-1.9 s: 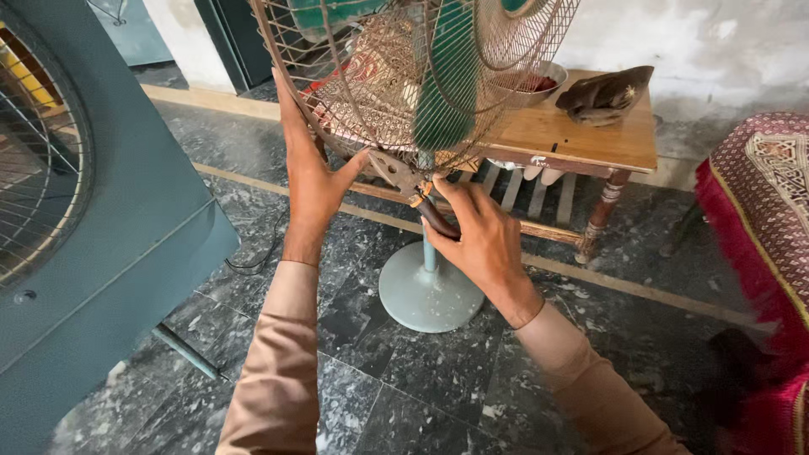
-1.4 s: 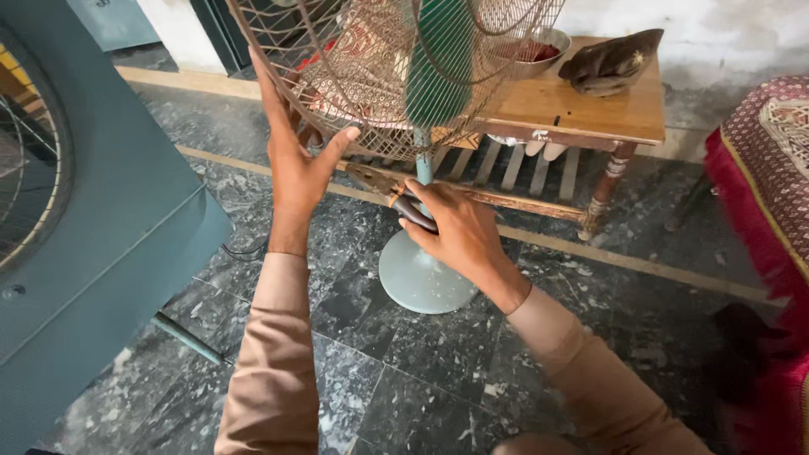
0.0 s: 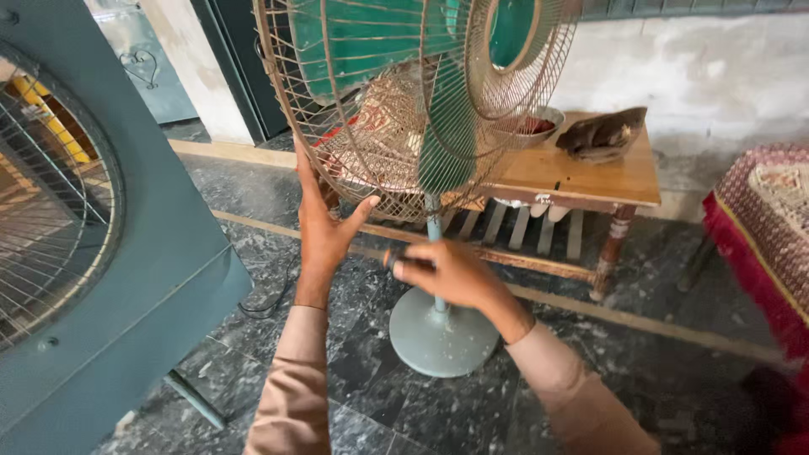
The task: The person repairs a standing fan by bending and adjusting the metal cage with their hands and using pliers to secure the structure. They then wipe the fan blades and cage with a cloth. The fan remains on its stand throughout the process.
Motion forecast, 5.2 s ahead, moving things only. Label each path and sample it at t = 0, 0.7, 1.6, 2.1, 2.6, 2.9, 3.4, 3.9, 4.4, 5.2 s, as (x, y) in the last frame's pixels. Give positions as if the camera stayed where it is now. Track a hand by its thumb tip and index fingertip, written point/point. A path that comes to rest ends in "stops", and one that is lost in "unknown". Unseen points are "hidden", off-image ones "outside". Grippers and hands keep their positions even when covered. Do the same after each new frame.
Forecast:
standing fan with green blades and wire cage: (427, 101) (425, 109) (430, 98) (421, 110) (402, 108) (403, 102) (403, 109) stops
pliers with dark handles: (394, 258) (470, 236) (464, 219) (472, 218) (476, 239) (471, 241) (462, 242) (460, 242) (461, 242) (452, 247)
left hand: (377, 200)/(295, 139) (311, 182)/(270, 157) (421, 189)/(380, 195) (409, 188)/(369, 194) (389, 203)/(369, 197) (393, 202)/(380, 203) (404, 200)/(376, 211) stops
right hand: (396, 267)/(396, 260) (474, 252)/(481, 225) (464, 233)/(473, 210) (476, 233)/(479, 217) (484, 252)/(480, 238) (474, 249)/(463, 248) (470, 249)/(453, 248) (469, 246)/(448, 244) (470, 243)/(448, 244) (466, 256)/(445, 250)

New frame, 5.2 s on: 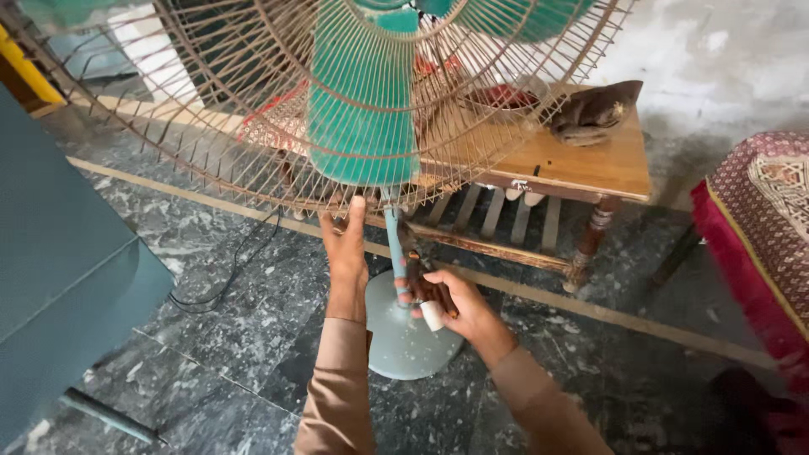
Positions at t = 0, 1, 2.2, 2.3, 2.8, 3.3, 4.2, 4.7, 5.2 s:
standing fan with green blades and wire cage: (362, 86) (370, 92) (371, 82) (371, 80) (366, 89) (367, 67) (363, 82) (350, 83) (331, 85)
pliers with dark handles: (415, 263) (436, 255) (424, 258) (422, 256) (403, 254) (405, 236) (473, 235) (473, 219) (489, 240)
left hand: (359, 202)/(328, 209) (360, 201)/(342, 194) (362, 199)/(334, 198) (361, 199)/(335, 195) (356, 200)/(332, 198) (361, 201)/(337, 195) (352, 204)/(328, 200) (342, 206)/(315, 207) (313, 196)/(323, 201)
right hand: (431, 275)/(406, 265) (445, 248)/(431, 253) (431, 244)/(415, 251) (432, 242)/(416, 247) (420, 236)/(400, 247) (425, 235)/(403, 241) (461, 261)/(465, 233) (462, 249)/(466, 214) (476, 269)/(479, 235)

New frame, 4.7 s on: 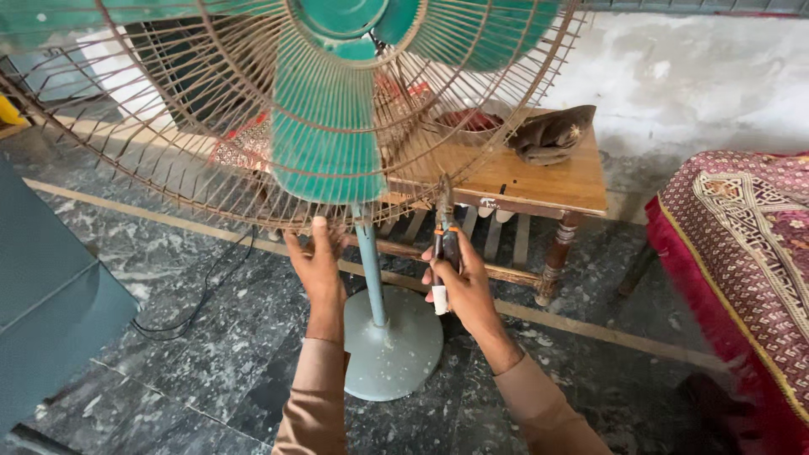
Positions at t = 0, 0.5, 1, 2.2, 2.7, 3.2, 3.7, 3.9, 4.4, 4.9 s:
standing fan with green blades and wire cage: (325, 107) (307, 109) (302, 101) (297, 111) (297, 112) (297, 112) outside outside hidden hidden
pliers with dark handles: (445, 233) (460, 252) (469, 246) (480, 221) (474, 219) (497, 199) (545, 116) (579, 71) outside outside
left hand: (318, 224)/(292, 226) (290, 214)/(300, 219) (292, 210)/(304, 212) (427, 199)/(416, 214) (429, 194)/(430, 199) (431, 199)/(441, 196) (495, 38)/outside outside outside unknown
right hand: (435, 262)/(438, 229) (449, 281)/(451, 248) (459, 276)/(466, 238) (479, 227)/(471, 215) (481, 221)/(469, 217) (496, 210)/(496, 190) (540, 124)/(534, 120) (565, 85)/(584, 72) outside outside

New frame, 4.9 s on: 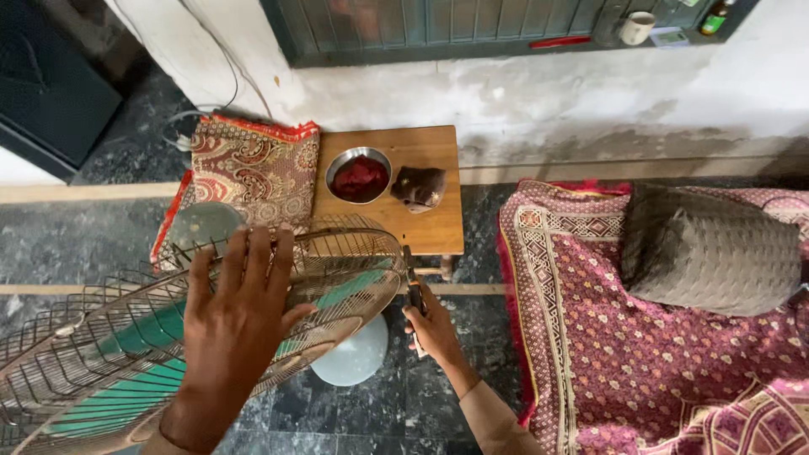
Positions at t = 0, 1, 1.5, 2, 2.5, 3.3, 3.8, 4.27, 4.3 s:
standing fan with green blades and wire cage: (190, 354) (242, 334) (254, 328) (254, 331) (227, 340) (212, 387) (175, 398) (172, 370) (173, 362)
pliers with dark handles: (412, 284) (411, 285) (423, 281) (430, 282) (420, 268) (329, 302) (252, 324) (270, 273) (266, 267)
left hand: (312, 310)/(281, 234) (389, 317)/(395, 237) (404, 283)/(401, 236) (406, 284)/(406, 239) (394, 277)/(394, 246) (247, 336)/(209, 277) (180, 399)/(85, 323) (226, 339)/(127, 300) (229, 335)/(131, 297)
right hand: (408, 307)/(419, 278) (408, 310)/(410, 268) (424, 307)/(425, 267) (429, 300)/(436, 266) (418, 293)/(421, 265) (328, 342)/(329, 279) (265, 357)/(248, 294) (269, 294)/(261, 241) (268, 289)/(257, 237)

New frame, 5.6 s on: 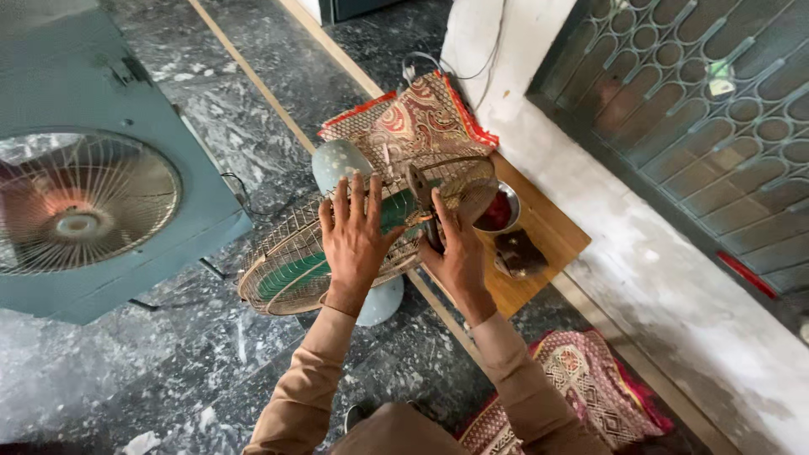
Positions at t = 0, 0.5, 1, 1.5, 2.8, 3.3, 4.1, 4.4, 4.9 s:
standing fan with green blades and wire cage: (369, 240) (362, 239) (292, 294) (292, 294) (292, 294) (292, 294) (292, 294) (409, 246) (399, 248)
pliers with dark handles: (425, 212) (436, 224) (497, 263) (503, 295) (478, 289) stops
brown cloth: (518, 254) (518, 254) (518, 254) (518, 254) (518, 271) (508, 279) (447, 223) (436, 212) (440, 217)
left hand: (405, 230)/(375, 175) (428, 257)/(412, 221) (489, 287)/(479, 254) (500, 312)/(495, 285) (510, 298)/(511, 280) (511, 303)/(528, 283) (461, 263)/(442, 227) (394, 231)/(386, 201) (377, 235)/(374, 208)
right hand: (421, 239)/(439, 192) (429, 239)/(447, 199) (492, 276)/(515, 248) (504, 302)/(516, 289) (514, 291)/(529, 274) (520, 309)/(528, 285) (440, 256)/(461, 219) (433, 250)/(447, 208) (436, 234)/(450, 212)

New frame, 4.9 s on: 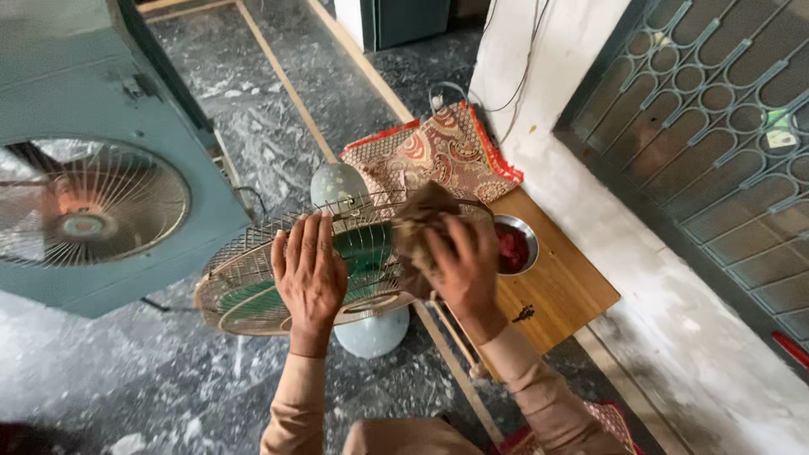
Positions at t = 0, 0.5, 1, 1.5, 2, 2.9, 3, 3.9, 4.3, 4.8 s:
standing fan with green blades and wire cage: (354, 268) (374, 303) (377, 327) (369, 337) (346, 362) (353, 355) (355, 353) (353, 335) stops
brown cloth: (427, 234) (449, 239) (436, 250) (374, 250) (339, 286) (468, 284) (463, 290) (359, 337) (368, 349) (425, 333)
left hand: (328, 248)/(325, 213) (353, 248)/(352, 217) (356, 257)/(352, 231) (349, 273)/(332, 231) (271, 326)/(264, 273) (303, 316)/(289, 293) (304, 316)/(290, 293) (313, 308)/(289, 285) (321, 308)/(290, 287) (319, 304)/(290, 287)
right hand: (415, 254)/(431, 227) (435, 256)/(456, 233) (405, 273)/(446, 243) (359, 271)/(358, 265) (322, 300)/(318, 293) (458, 286)/(484, 275) (450, 292)/(481, 283) (343, 330)/(356, 324) (357, 350)/(346, 343) (412, 333)/(408, 320)

